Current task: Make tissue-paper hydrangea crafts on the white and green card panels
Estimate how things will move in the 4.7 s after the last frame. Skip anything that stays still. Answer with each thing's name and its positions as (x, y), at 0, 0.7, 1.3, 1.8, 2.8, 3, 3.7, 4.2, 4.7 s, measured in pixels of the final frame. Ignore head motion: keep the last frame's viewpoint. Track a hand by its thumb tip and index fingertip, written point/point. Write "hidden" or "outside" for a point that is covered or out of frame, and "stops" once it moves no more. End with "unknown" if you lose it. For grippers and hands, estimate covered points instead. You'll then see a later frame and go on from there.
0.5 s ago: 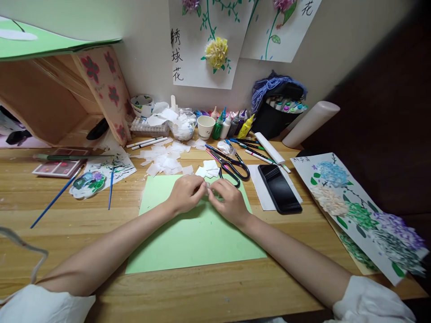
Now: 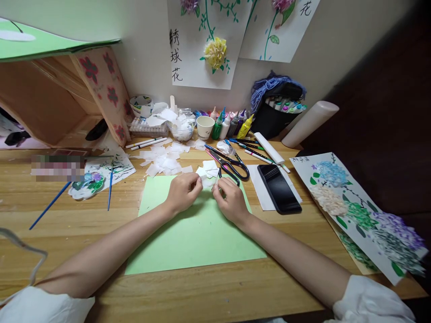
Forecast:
left hand: (201, 179)/(195, 190) (200, 176)/(196, 187) (199, 178)/(196, 188) (197, 178)/(194, 189) (204, 180)/(201, 180) (210, 186)/(205, 185) (207, 183)/(204, 185) (207, 185)/(205, 185) (207, 185)/(202, 188)
right hand: (216, 186)/(218, 195) (218, 184)/(214, 176) (214, 183)/(215, 183) (205, 152)/(208, 151) (214, 181)/(213, 182) (212, 183)/(210, 185) (213, 182)/(206, 191) (214, 182)/(210, 192) (212, 191)/(204, 193)

